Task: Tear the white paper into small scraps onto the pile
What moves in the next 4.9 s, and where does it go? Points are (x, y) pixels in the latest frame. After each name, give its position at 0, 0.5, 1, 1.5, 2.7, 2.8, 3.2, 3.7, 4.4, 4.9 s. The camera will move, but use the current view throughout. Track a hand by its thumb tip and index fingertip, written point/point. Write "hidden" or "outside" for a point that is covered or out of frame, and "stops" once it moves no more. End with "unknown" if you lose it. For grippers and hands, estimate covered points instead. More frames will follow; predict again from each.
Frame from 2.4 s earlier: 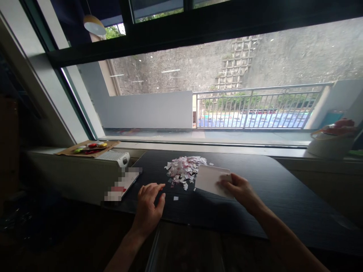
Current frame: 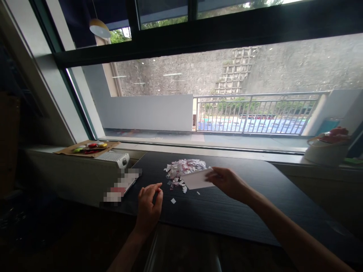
white plastic scraper card: (198, 179) (199, 180) (214, 181) (222, 188) (262, 211) (263, 210) (265, 220) (223, 197) (247, 205) (271, 215)
small square paper scrap: (173, 201) (173, 201) (173, 201) (173, 201) (173, 201) (173, 201) (173, 201) (173, 201) (230, 223) (249, 233)
small clump of paper scraps: hidden (204, 199) (204, 197) (210, 202) (240, 233) (240, 233) (242, 240) hidden hidden hidden
right hand: (208, 179)/(204, 180) (210, 178)/(206, 180) (220, 180)/(218, 182) (233, 188)/(231, 188) (274, 214)/(267, 207) (274, 213)/(269, 207) (279, 220)/(269, 214) (232, 199)/(229, 195) (254, 206)/(256, 207) (281, 216)/(276, 212)

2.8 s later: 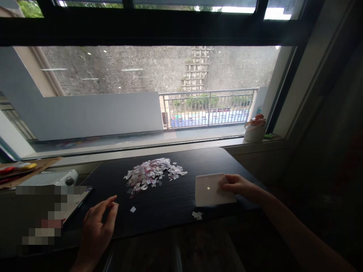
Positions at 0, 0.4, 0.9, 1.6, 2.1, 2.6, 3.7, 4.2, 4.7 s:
white plastic scraper card: (213, 190) (215, 197) (181, 189) (200, 190) (218, 191) (216, 192) (196, 187) (200, 185) (205, 186)
small square paper scrap: (133, 209) (133, 209) (133, 209) (187, 210) (202, 213) hidden hidden hidden hidden
curled oblong paper scrap: hidden hidden hidden hidden hidden hidden (175, 200) (179, 197) (187, 205)
right hand: (220, 189)/(218, 185) (223, 194)/(218, 191) (187, 189)/(187, 185) (205, 188)/(207, 189) (223, 190)/(222, 188) (221, 189)/(220, 187) (203, 184)/(202, 183) (208, 184)/(207, 182) (213, 185)/(210, 182)

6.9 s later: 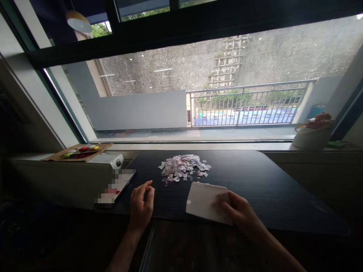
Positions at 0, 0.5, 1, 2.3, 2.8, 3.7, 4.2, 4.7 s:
white plastic scraper card: (208, 202) (208, 208) (226, 187) (224, 193) (222, 193) (245, 198) (254, 203) (252, 208)
left hand: (152, 189)/(152, 183) (152, 189)/(152, 183) (153, 190)/(152, 183) (153, 189)/(152, 183) (153, 190)/(152, 184) (165, 212)/(168, 204) (165, 221)/(169, 214) (164, 220)/(169, 214)
right hand: (217, 200)/(214, 199) (218, 204)/(214, 202) (234, 190)/(231, 188) (234, 192)/(230, 191) (232, 193)/(230, 195) (253, 198)/(252, 197) (265, 200)/(260, 199) (263, 205)/(257, 202)

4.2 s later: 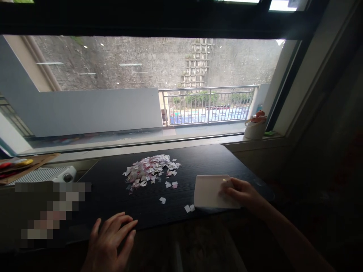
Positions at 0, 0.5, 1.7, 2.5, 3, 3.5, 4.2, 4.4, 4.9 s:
white plastic scraper card: (214, 191) (212, 196) (188, 185) (182, 187) (187, 184) (187, 188) (178, 191) (180, 190) (174, 194)
left hand: (130, 233)/(136, 224) (128, 234)/(136, 224) (130, 232)/(139, 224) (148, 217)/(159, 206) (152, 215)/(159, 209) (153, 209)/(160, 202) (152, 210)/(157, 205) (148, 213)/(153, 208) (136, 212)/(143, 202)
right hand: (221, 187)/(219, 187) (220, 191)/(217, 190) (197, 181)/(195, 180) (188, 185)/(189, 185) (193, 182)/(192, 182) (194, 185)/(193, 185) (186, 190)/(185, 191) (187, 187)/(187, 189) (185, 189)/(184, 191)

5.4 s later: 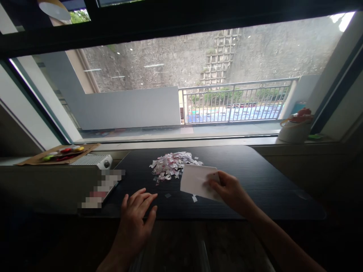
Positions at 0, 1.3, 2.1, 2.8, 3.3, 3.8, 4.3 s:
white plastic scraper card: (200, 181) (183, 200) (210, 182) (226, 197) (214, 192) (228, 188) (233, 199)
left hand: (152, 207)/(157, 197) (145, 206)/(151, 198) (143, 216)/(147, 209) (143, 218)/(145, 210) (142, 218)/(144, 210) (145, 217)/(145, 209) (145, 217)/(146, 208)
right hand: (207, 182)/(206, 181) (190, 196)/(189, 195) (219, 179)/(217, 180) (236, 190)/(231, 189) (224, 188)/(221, 187) (237, 186)/(234, 186) (244, 194)/(238, 193)

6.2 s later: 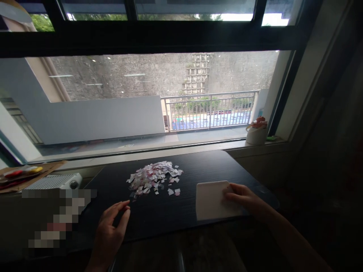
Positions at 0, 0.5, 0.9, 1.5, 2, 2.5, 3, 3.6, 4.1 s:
white plastic scraper card: (216, 200) (201, 187) (204, 187) (216, 189) (212, 185) (207, 188) (214, 187) (215, 190) (226, 205)
left hand: (129, 211)/(129, 204) (129, 210)/(130, 203) (131, 209)/(132, 203) (180, 211)/(189, 205) (184, 207)/(190, 201) (184, 211)/(190, 202) (167, 211)/(175, 202) (141, 214)/(144, 205) (139, 213)/(141, 204)
right hand: (223, 194)/(220, 193) (207, 185)/(208, 186) (209, 184)/(209, 186) (224, 186)/(222, 189) (218, 183)/(218, 186) (215, 186)/(215, 189) (222, 186)/(222, 188) (222, 190)/(222, 192) (234, 200)/(231, 200)

